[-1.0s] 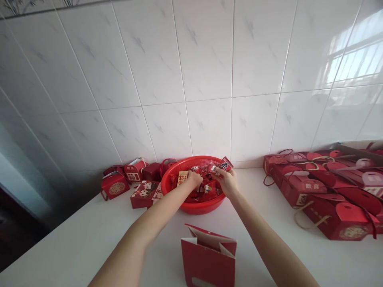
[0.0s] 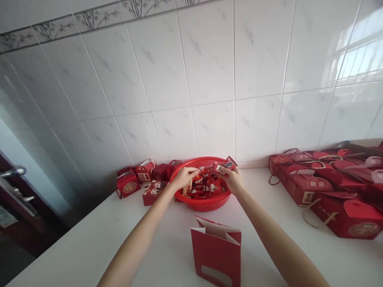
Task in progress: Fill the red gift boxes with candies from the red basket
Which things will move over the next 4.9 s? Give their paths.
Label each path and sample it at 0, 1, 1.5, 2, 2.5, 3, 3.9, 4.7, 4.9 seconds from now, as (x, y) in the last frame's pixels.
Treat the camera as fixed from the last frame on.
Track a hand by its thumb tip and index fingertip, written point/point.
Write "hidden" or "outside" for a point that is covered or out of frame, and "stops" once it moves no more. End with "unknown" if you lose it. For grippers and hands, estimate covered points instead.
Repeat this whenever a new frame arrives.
red paper gift bag with window: (217, 254) (205, 216) (205, 219) (203, 224) (204, 223) stops
bunch of red candy packets with black lettering: (227, 166) (230, 160) (228, 159) (207, 179) (204, 188) (204, 187) (203, 182) (200, 201) hidden
left hand: (201, 170)/(202, 174) (208, 191)/(211, 190) (206, 196)/(206, 197) (202, 212)/(205, 193) (194, 199)/(201, 187) (195, 196)/(201, 194) (197, 199)/(203, 192) (193, 202)/(205, 191) (193, 201)/(205, 190)
right hand: (219, 166)/(223, 166) (222, 161)/(228, 161) (221, 166)/(222, 163) (203, 185)/(203, 180) (202, 193)/(198, 187) (199, 196)/(201, 192) (202, 182)/(199, 179) (203, 202)/(196, 203) (202, 200)/(195, 208)

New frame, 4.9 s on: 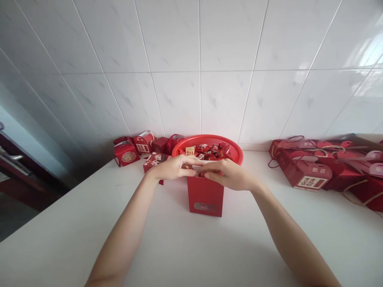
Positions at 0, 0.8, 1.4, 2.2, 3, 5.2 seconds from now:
red paper gift bag with window: (206, 194) (206, 193) (216, 193) (217, 198) (250, 197) outside
left hand: (197, 174)/(210, 165) (200, 172)/(209, 166) (207, 173)/(208, 149) (205, 172)/(211, 169) (204, 177)/(210, 169) (162, 177)/(168, 156)
right hand: (207, 174)/(199, 180) (208, 172)/(201, 169) (224, 173)/(219, 160) (224, 168)/(217, 166) (257, 174)/(253, 176) (249, 218)/(240, 209)

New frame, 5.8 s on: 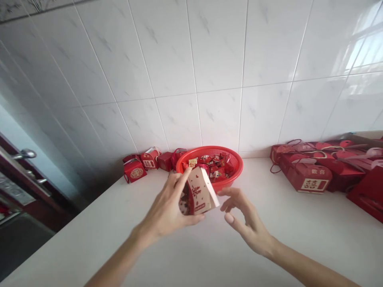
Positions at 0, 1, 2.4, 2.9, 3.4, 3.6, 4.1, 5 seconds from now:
gift box with cartoon couple: (196, 194) (213, 237) hidden (214, 242) (214, 242) (214, 242) (213, 236) (217, 220)
dark red ribbon: hidden (196, 202) (213, 201) (251, 178) hidden hidden hidden hidden
left hand: (200, 214)/(188, 167) (197, 214)/(201, 220) unknown
right hand: (225, 214)/(221, 197) (222, 193)/(224, 212) (223, 210)/(221, 208) (247, 174)/(245, 175) (311, 138)/(322, 132) (258, 159)/(255, 153) (221, 214)/(209, 209) (237, 164)/(233, 167)

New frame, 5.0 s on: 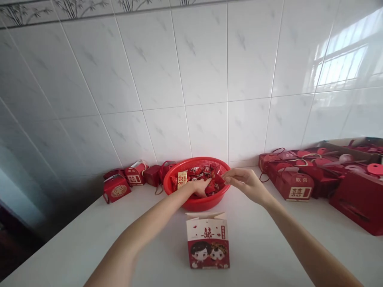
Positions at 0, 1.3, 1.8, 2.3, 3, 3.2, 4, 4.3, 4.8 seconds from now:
bunch of red wrapped candies: hidden (210, 161) (217, 161) (211, 172) (209, 168) (210, 166) (225, 159) stops
left hand: (204, 203)/(213, 184) (210, 167)/(203, 154) (205, 195)/(209, 188) (198, 171)/(200, 170) (203, 169)/(206, 169) (199, 194)/(203, 187) (203, 173)/(206, 170) (219, 188)/(219, 186) (216, 185)/(220, 183)
right hand: (225, 178)/(222, 181) (211, 162)/(214, 163) (215, 161)/(218, 161) (210, 169)/(212, 171) (206, 169)/(212, 171) (208, 166)/(211, 168) (223, 158)/(223, 159) stops

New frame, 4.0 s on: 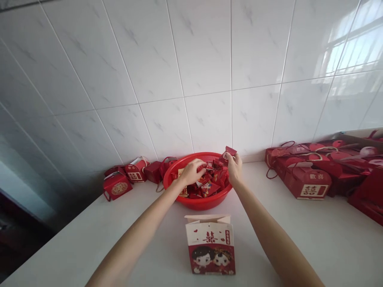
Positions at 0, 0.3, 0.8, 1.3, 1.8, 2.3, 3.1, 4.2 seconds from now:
left hand: (205, 169)/(209, 167) (222, 185)/(222, 183) (219, 182)/(223, 180) (212, 174)/(211, 172) (206, 182)/(211, 178) (214, 188)/(219, 186) unknown
right hand: (227, 153)/(227, 154) (230, 154)/(231, 154) (227, 155)/(228, 155) (226, 155)/(228, 154) (225, 155)/(227, 155) (224, 156)/(226, 155) (220, 155)/(221, 154) (218, 158)/(220, 157)

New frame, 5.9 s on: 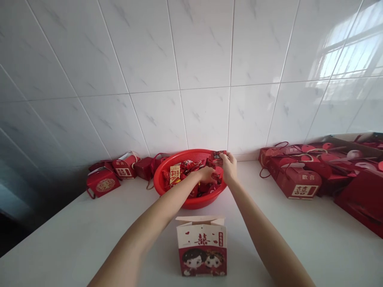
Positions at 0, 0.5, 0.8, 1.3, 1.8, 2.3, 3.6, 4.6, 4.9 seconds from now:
bunch of red wrapped candies: (220, 156) (220, 157) (217, 156) (221, 156) (219, 156) (218, 157) (219, 155) (216, 157) (208, 157)
right hand: (218, 153)/(220, 156) (217, 153)/(218, 156) (214, 153)/(217, 155) (215, 153)/(220, 152) (214, 153)/(217, 153) (214, 153)/(216, 154) (217, 150)/(219, 154) (216, 150)/(218, 153) (209, 153)/(209, 153)

